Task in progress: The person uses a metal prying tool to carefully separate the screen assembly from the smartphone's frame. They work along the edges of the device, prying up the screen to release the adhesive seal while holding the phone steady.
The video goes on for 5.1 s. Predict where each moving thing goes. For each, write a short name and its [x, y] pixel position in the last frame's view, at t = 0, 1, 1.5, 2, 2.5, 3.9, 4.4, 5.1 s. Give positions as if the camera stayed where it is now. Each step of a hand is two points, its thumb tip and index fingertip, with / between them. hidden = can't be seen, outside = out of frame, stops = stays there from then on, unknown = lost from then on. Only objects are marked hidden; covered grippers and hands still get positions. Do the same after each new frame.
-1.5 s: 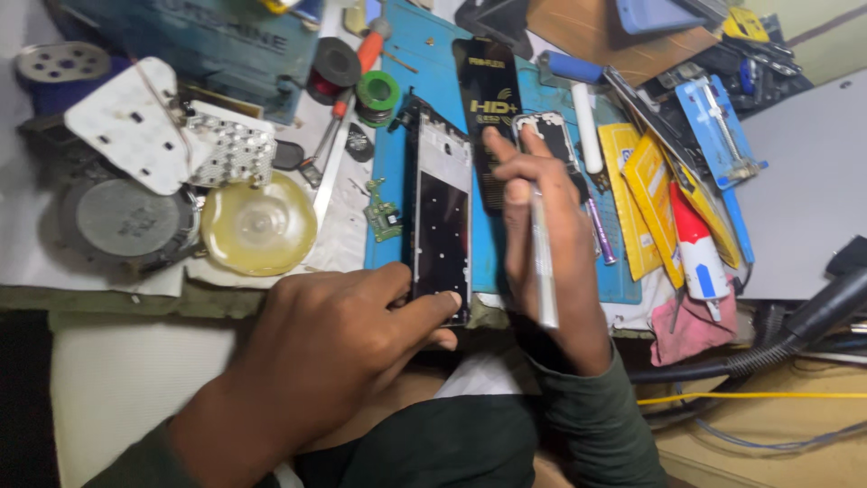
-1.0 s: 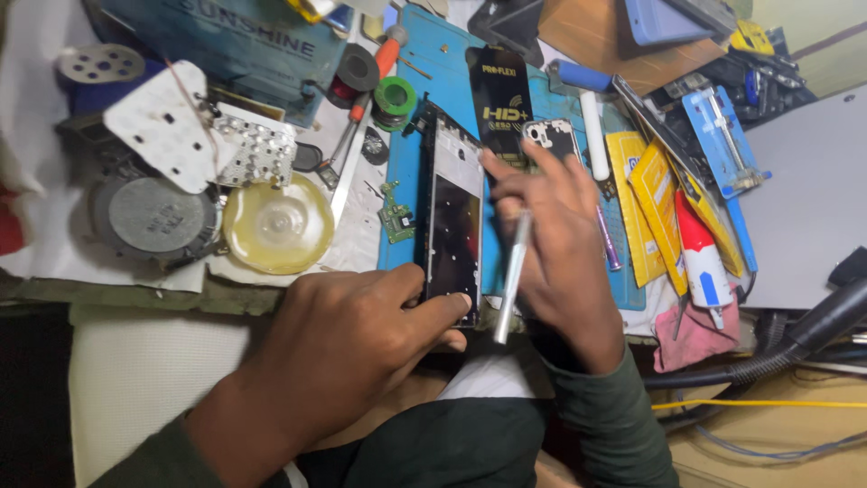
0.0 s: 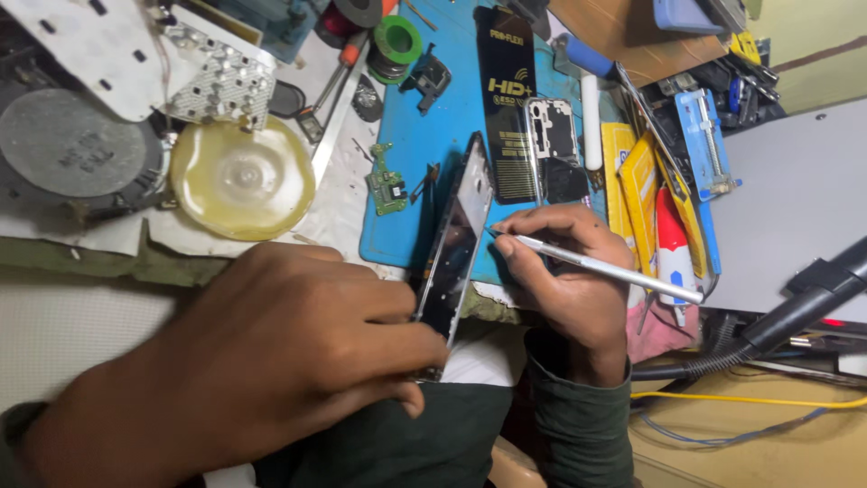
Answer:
black and silver smartphone frame: [454, 255] [470, 272] [474, 271] [483, 271] [467, 274] [473, 273] stops
silver metal prying tool: [596, 266] [609, 210] [611, 210] [610, 202] [606, 214] [605, 192] [620, 218] [606, 208]
left hand: [414, 409]/[417, 365] [452, 419]/[448, 361] [458, 409]/[444, 362] [474, 449]/[455, 359] [438, 343]/[441, 334] [450, 350]/[435, 345] stops
right hand: [503, 243]/[517, 222] [509, 215]/[541, 198] [510, 215]/[544, 197] [510, 211]/[544, 191] [508, 216]/[538, 201] [515, 191]/[534, 182] [517, 217]/[545, 203] [512, 204]/[530, 197]

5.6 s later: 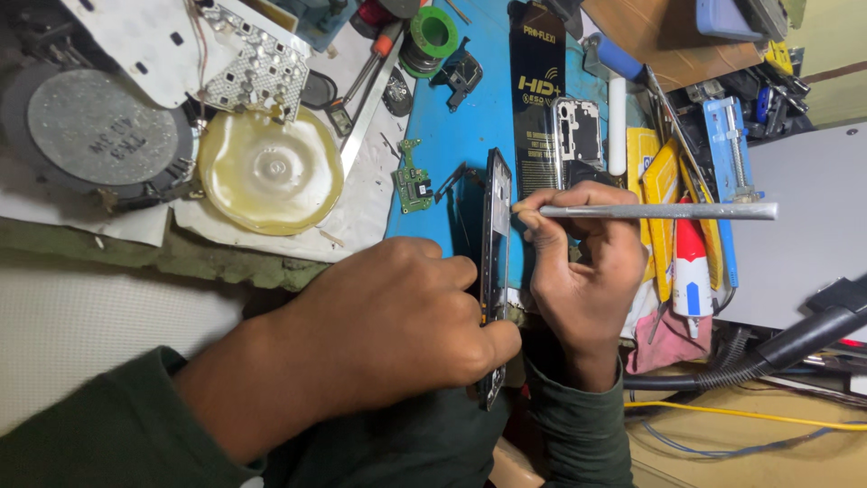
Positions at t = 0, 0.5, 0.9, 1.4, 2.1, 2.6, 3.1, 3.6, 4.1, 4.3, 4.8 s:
silver metal prying tool: [643, 211] [633, 201] [632, 201] [641, 189] [637, 173] [634, 163] [629, 177] [619, 190] [617, 198] [607, 208] [594, 220]
left hand: [465, 346]/[452, 339] [463, 347]/[456, 341] [462, 339]/[456, 336] [465, 338]/[457, 336] [463, 338]/[457, 335] [462, 340]/[459, 333] [480, 366]/[486, 339] [454, 361]/[498, 327] [455, 369]/[503, 332] [466, 373]/[505, 333] [466, 386]/[484, 348]
right hand: [539, 213]/[566, 198] [540, 203]/[556, 192] [543, 208]/[560, 190] [537, 204]/[564, 187] [538, 189]/[560, 171] [538, 176]/[558, 160] [534, 190]/[554, 173] [525, 197]/[546, 182] [526, 201]/[546, 187] [526, 199]/[541, 191] [522, 198]/[538, 193]

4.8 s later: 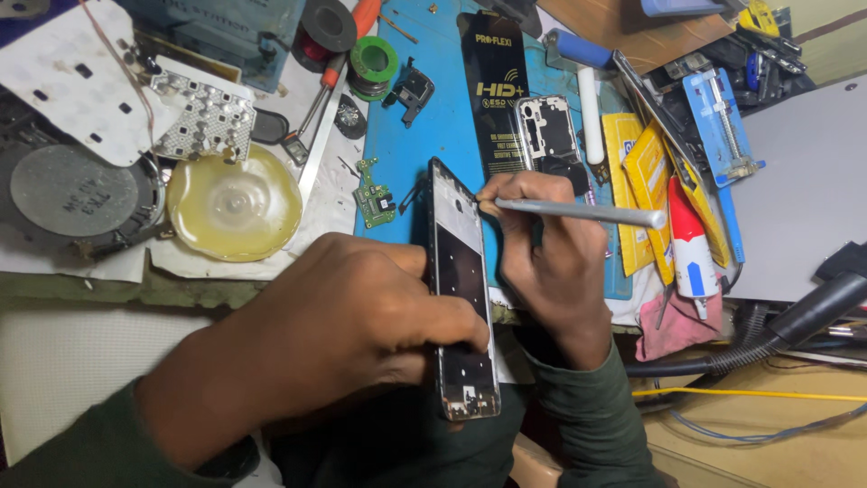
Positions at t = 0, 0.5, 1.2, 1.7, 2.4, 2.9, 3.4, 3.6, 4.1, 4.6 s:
silver metal prying tool: [572, 210] [608, 192] [598, 197] [590, 182] [595, 185] [602, 214] [579, 248] [595, 203] [605, 272] [585, 254]
left hand: [450, 384]/[463, 346] [437, 350]/[435, 348] [455, 356]/[439, 352] [458, 347]/[449, 346] [460, 343]/[450, 344] [458, 354]/[451, 345] [460, 343]/[453, 344] stops
right hand: [500, 196]/[512, 190] [513, 212]/[534, 196] [510, 209]/[527, 193] [512, 196]/[526, 175] [511, 191]/[526, 176] [517, 188]/[535, 184] [512, 235]/[520, 227] [513, 210]/[523, 199] [518, 246]/[534, 236] [506, 225]/[521, 221]

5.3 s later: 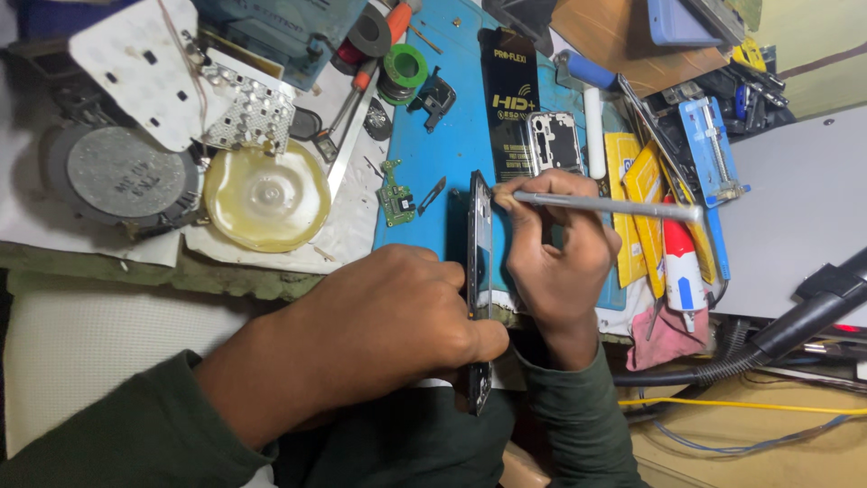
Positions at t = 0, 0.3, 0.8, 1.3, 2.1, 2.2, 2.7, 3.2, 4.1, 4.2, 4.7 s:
black and silver smartphone frame: [480, 287] [482, 285] [458, 378] [475, 378] [508, 382] [509, 378] [518, 328] [451, 234] [410, 283] [402, 289] [426, 326]
silver metal prying tool: [599, 205] [584, 262] [584, 389] [545, 440] outside outside [546, 419] [481, 378] [604, 286] [596, 293] [588, 324]
left hand: [461, 354]/[453, 350] [470, 401]/[464, 354] [421, 482]/[356, 449] [469, 468]/[463, 447] outside/[515, 412] outside/[509, 405] [533, 424]/[524, 254] [514, 286]/[453, 149] [454, 384]/[417, 217] [454, 394]/[421, 224] [466, 363]/[430, 265]
right hand: [513, 195]/[531, 186] [532, 204]/[571, 201] [544, 353]/[570, 343] [493, 412]/[529, 372] [487, 373]/[528, 338] [488, 372]/[534, 335] [514, 346]/[564, 304] [478, 282]/[487, 261] [504, 271]/[516, 265] [505, 276]/[520, 266] [487, 286]/[515, 274]

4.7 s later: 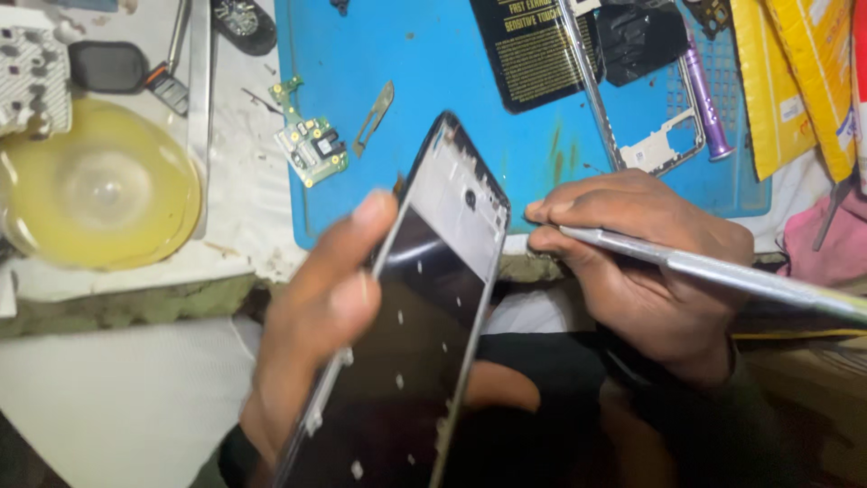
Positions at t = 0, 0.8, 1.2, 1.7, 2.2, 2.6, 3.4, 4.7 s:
black and silver smartphone frame: [406, 332] [447, 329] [448, 316] [437, 291] [401, 295] [306, 384] [636, 457] [536, 485]
silver metal prying tool: [704, 268] [770, 190] [715, 145] [658, 133] [619, 159] [668, 212] [857, 286] outside
left hand: [493, 359]/[378, 252] [559, 346]/[400, 302] [541, 322]/[396, 298] [530, 293]/[395, 273] [493, 302]/[338, 251] [434, 389]/[420, 266] outside/[607, 480] outside/[530, 467]
right hand: [534, 229]/[573, 205] [582, 180]/[610, 159] [561, 165]/[574, 145] [547, 154]/[556, 133] [533, 185]/[542, 170] [552, 207]/[577, 186] [683, 302]/[729, 261] [650, 453]/[705, 455]

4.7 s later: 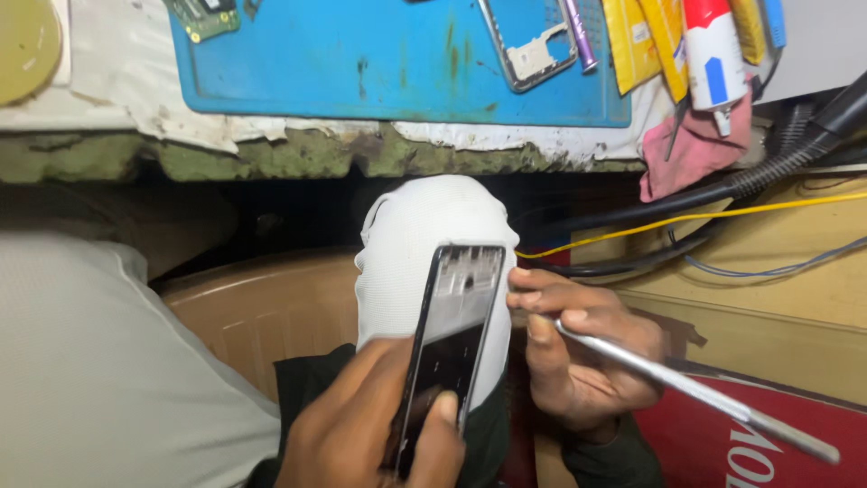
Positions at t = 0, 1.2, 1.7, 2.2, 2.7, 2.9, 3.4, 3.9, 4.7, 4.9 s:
black and silver smartphone frame: [447, 363] [318, 411] [366, 428] [366, 432] [359, 436] [355, 434] [377, 429] [361, 458] outside outside
silver metal prying tool: [684, 385] [682, 410] [649, 399] [622, 412] [637, 401] [647, 398] [626, 413] [645, 405] [676, 387] [679, 382]
left hand: [437, 411]/[442, 348] [170, 219]/[344, 338] [228, 219]/[388, 361] [211, 225]/[385, 364] [222, 226]/[380, 355] [223, 228]/[374, 353] [190, 300]/[395, 385] [228, 376]/[389, 389] [345, 431]/[405, 405] [335, 425]/[404, 404]
right hand: [541, 323]/[580, 311] [524, 336]/[553, 323] [529, 347]/[563, 331] [503, 333]/[539, 326] [512, 336]/[548, 328] [523, 334]/[556, 327] [512, 348]/[539, 338] [508, 334]/[541, 325] [493, 342]/[526, 325] [497, 345]/[528, 322]

